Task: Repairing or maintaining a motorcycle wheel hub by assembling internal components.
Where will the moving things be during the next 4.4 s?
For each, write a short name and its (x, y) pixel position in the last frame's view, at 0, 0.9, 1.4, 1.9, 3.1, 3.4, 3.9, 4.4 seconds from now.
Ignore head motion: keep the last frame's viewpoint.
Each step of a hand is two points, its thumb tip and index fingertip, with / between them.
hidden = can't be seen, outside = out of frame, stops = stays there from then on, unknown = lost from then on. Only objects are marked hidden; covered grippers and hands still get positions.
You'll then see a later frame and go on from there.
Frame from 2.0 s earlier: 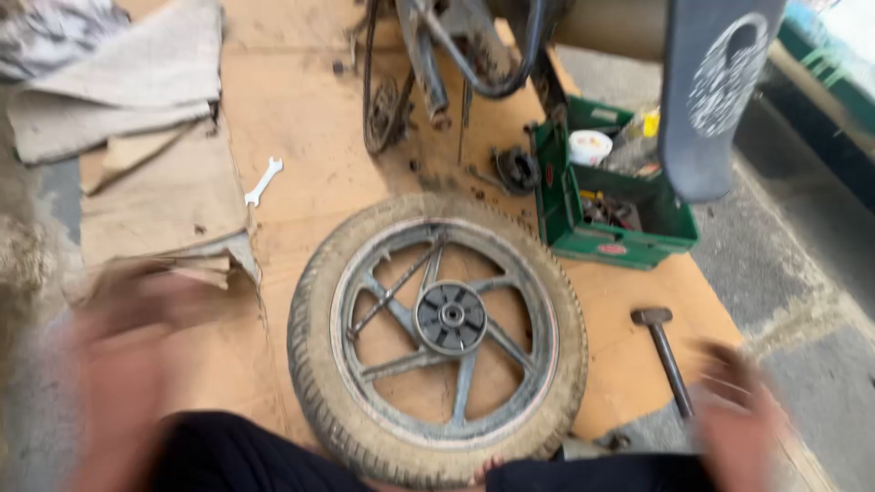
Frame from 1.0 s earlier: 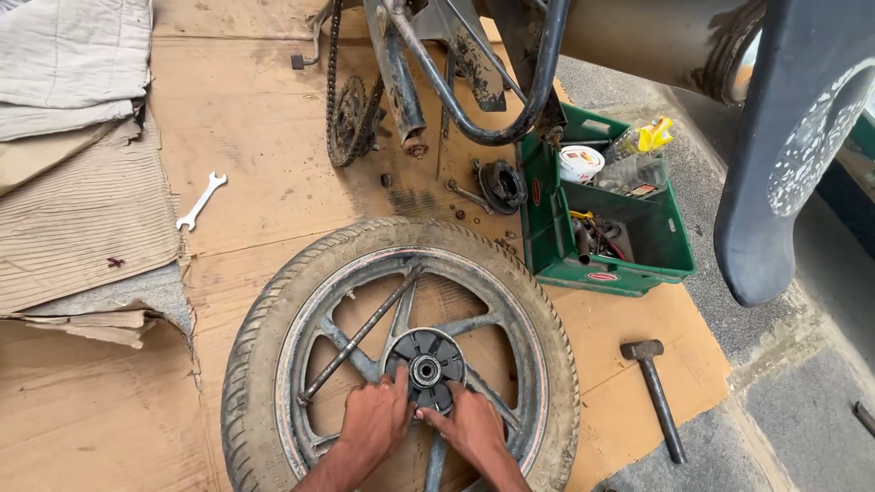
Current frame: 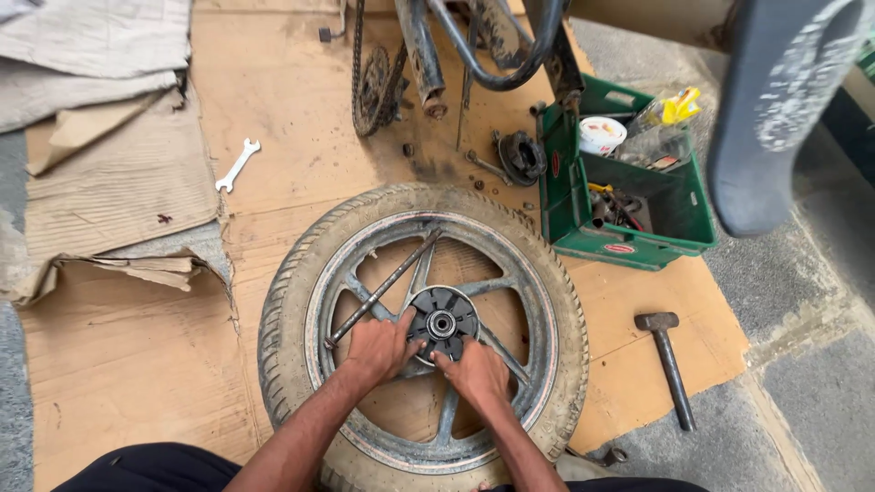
black rubber hub damper: (442, 324) (443, 327) (437, 329) (439, 330) (437, 329) (442, 323) (526, 329) (507, 311)
left hand: (421, 343)/(406, 312) (418, 340)/(407, 308) (426, 350)/(402, 312) (413, 335)/(410, 320) (403, 355)/(403, 319) (409, 343)/(406, 314) (420, 336)/(419, 294) (407, 328)/(409, 293)
right hand: (434, 357)/(463, 348) (447, 346)/(459, 343) (440, 355)/(461, 346) (461, 341)/(472, 316) (462, 344)/(475, 311) (467, 341)/(483, 310) (540, 351)/(558, 328) (505, 406)/(499, 389)

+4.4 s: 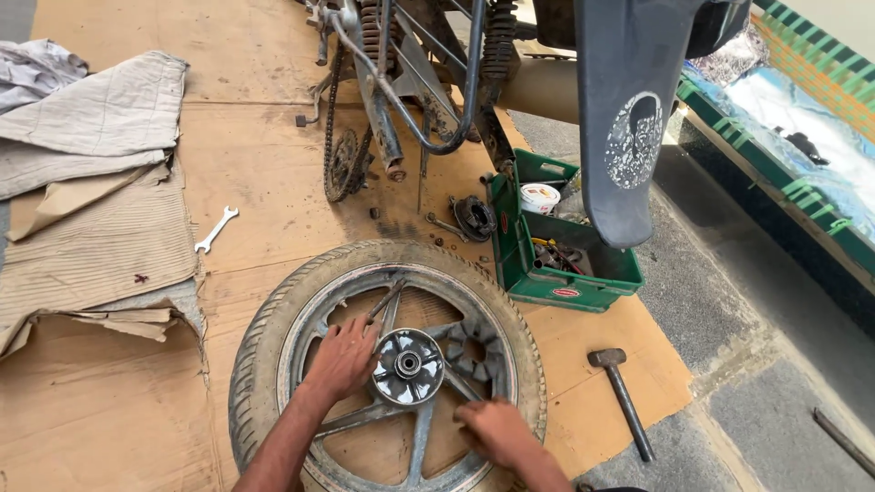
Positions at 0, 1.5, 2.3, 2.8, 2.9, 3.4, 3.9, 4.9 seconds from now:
long steel axle bolt: (376, 307) (386, 312) (376, 307) (368, 311) (374, 309) (412, 301) (425, 412) (431, 378)
short rusty metal pipe: hidden (549, 260) (553, 252) (549, 281) (550, 282) (534, 255) stops
left hand: (375, 359)/(376, 326) (321, 355)/(322, 344) (317, 359)/(315, 350) (307, 362)/(303, 354) (311, 361)/(308, 356) (361, 348)/(350, 352) (419, 464)/(420, 452) (480, 472)/(478, 456)
right hand: (470, 427)/(463, 411) (460, 405)/(467, 395) (528, 274)/(552, 256) (548, 295)/(557, 285) (542, 297)/(563, 280) (492, 310)/(496, 302) (407, 420)/(403, 425) (481, 414)/(486, 395)

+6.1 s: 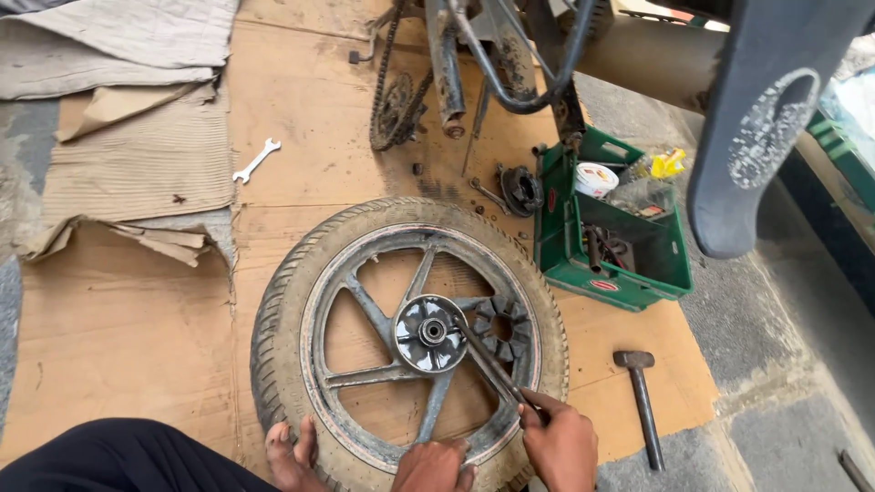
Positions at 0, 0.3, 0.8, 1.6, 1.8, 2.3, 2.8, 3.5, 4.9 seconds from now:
long steel axle bolt: (498, 372) (472, 357) (474, 353) (475, 375) (447, 381) (437, 374) (433, 378) (413, 387) (407, 369)
left hand: (471, 469)/(458, 455) (474, 442)/(469, 431) (439, 392)/(448, 387) (444, 392)/(444, 380) (440, 388)/(437, 378) (448, 396)/(449, 391) (437, 388)/(436, 404) (435, 411)/(418, 435) (442, 411)/(421, 425)
right hand: (519, 405)/(523, 390) (499, 388)/(502, 374) (501, 384)/(503, 371) (496, 406)/(504, 395) (471, 414)/(475, 402) (456, 408)/(458, 395) (442, 431)/(444, 406) (405, 458)/(422, 424) unknown

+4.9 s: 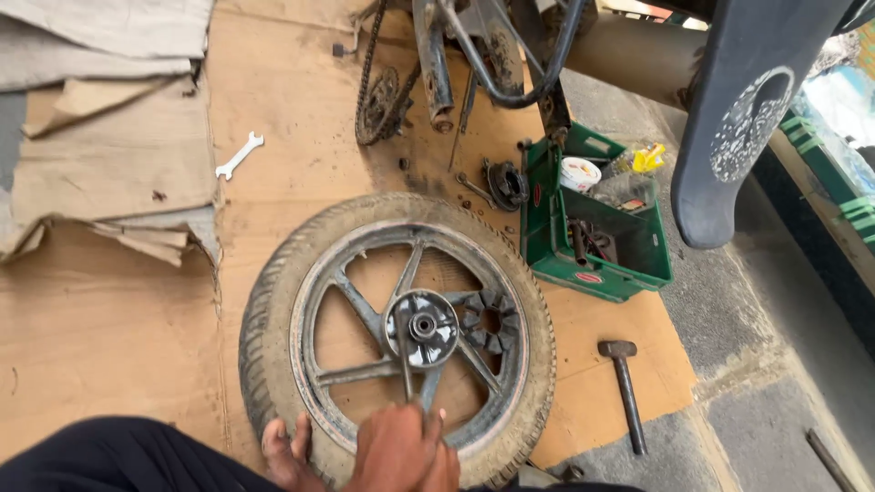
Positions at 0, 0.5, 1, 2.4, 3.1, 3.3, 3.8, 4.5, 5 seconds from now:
long steel axle bolt: (406, 372) (408, 376) (459, 417) (459, 404) (482, 404) (505, 404) (499, 374) (439, 332) (442, 332)
left hand: (442, 414)/(421, 429) (444, 425)/(423, 439) (468, 445)/(448, 417) (467, 460)/(454, 430) (475, 484)/(463, 420) (473, 469)/(450, 406) (459, 483)/(445, 435) outside/(447, 449) (455, 483)/(449, 438)

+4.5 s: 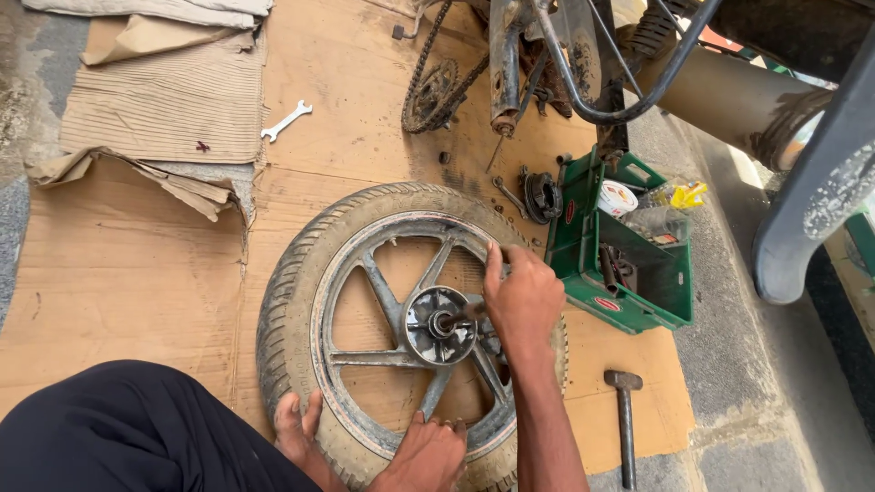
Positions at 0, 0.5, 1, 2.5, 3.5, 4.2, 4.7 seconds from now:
long steel axle bolt: (477, 309) (478, 310) (466, 308) (473, 326) (480, 288) (483, 288) (492, 290)
left hand: (456, 469)/(455, 426) (462, 459)/(462, 415) (444, 459)/(447, 431) (453, 483)/(442, 426) (504, 287)/(505, 278) (498, 289)/(507, 270) (492, 293)/(518, 268)
right hand: (493, 246)/(505, 254) (490, 246)/(501, 260) (477, 260)/(485, 280) (479, 366)/(511, 343) (487, 417)/(497, 395) (471, 422)/(479, 396) (467, 415)/(476, 388)

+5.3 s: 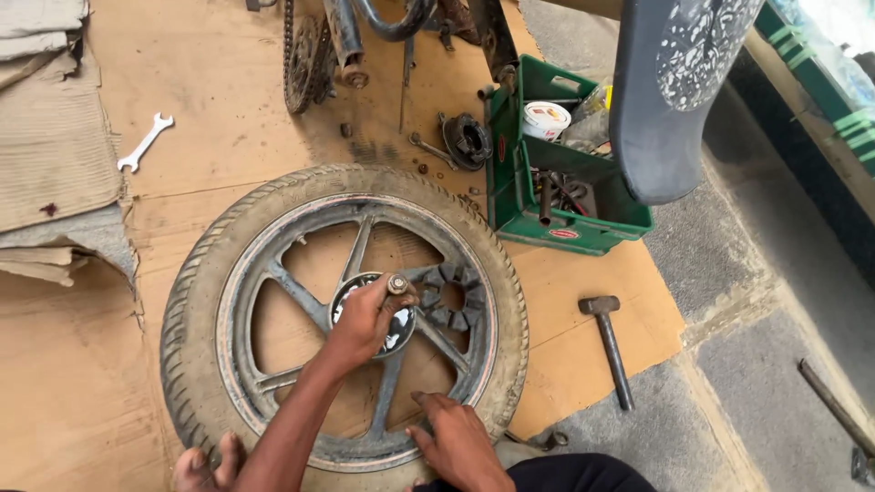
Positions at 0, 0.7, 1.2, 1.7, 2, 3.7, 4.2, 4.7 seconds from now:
small sledge hammer: (610, 347) (610, 347) (610, 347) (610, 347) (610, 347) hidden hidden (574, 347)
left hand: (404, 297)/(409, 287) (419, 284)/(423, 278) (417, 289)/(417, 281) (410, 293)/(410, 281) (414, 296)/(414, 291) (394, 299)/(389, 303) (392, 307)/(401, 285) (403, 302)/(406, 277)
right hand: (410, 431)/(415, 391) (408, 446)/(415, 410) (405, 446)/(411, 413) (403, 439)/(408, 406) (462, 419)/(477, 389) unknown

